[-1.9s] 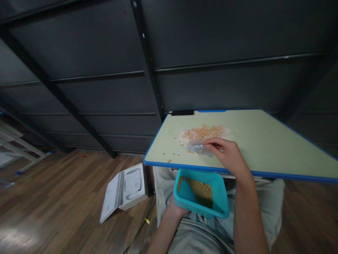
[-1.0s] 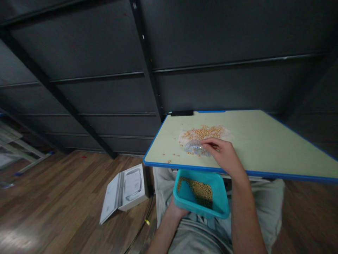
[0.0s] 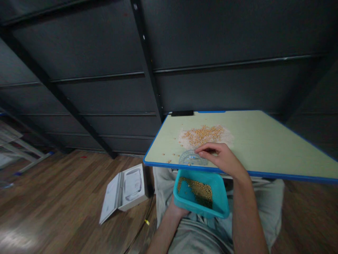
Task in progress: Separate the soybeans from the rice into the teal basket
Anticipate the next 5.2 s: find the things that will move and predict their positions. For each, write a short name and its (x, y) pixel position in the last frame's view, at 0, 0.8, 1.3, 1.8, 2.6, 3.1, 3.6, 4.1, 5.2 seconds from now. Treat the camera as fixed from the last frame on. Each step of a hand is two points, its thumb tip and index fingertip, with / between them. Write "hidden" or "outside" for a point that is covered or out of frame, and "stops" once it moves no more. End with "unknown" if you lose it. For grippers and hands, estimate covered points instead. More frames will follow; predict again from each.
clear plastic protractor: (192, 158) (192, 158) (197, 144) (199, 143) (197, 146) stops
left hand: (189, 179)/(200, 179) (191, 180)/(203, 187) (186, 181)/(194, 186) (185, 182)/(194, 184) (186, 181)/(196, 185) (187, 182)/(194, 188) stops
right hand: (199, 154)/(196, 154) (197, 158)/(193, 153) (204, 145)/(201, 141) (205, 143)/(202, 140) (203, 146)/(200, 142) stops

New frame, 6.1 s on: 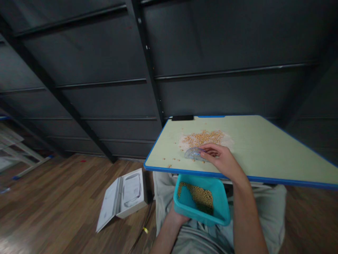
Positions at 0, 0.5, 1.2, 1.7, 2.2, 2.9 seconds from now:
clear plastic protractor: (195, 154) (193, 159) (194, 156) (200, 146) (197, 150) (198, 149)
right hand: (200, 154)/(198, 151) (198, 160)/(196, 156) (199, 155)/(197, 153) (206, 147)/(204, 144) (203, 150)/(201, 147) (203, 150)/(202, 147)

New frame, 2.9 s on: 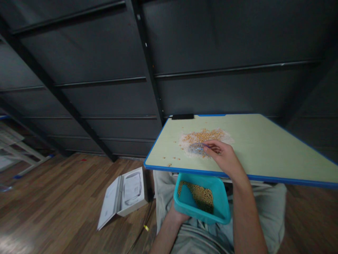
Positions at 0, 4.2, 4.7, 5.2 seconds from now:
clear plastic protractor: (198, 148) (195, 159) (209, 144) (212, 143)
left hand: (189, 190)/(194, 193) (188, 183)/(198, 185) (186, 186)/(194, 189) (186, 187)/(194, 189)
right hand: (204, 148)/(202, 146) (200, 156)/(200, 157) (213, 141)/(212, 140) (216, 140)/(212, 139)

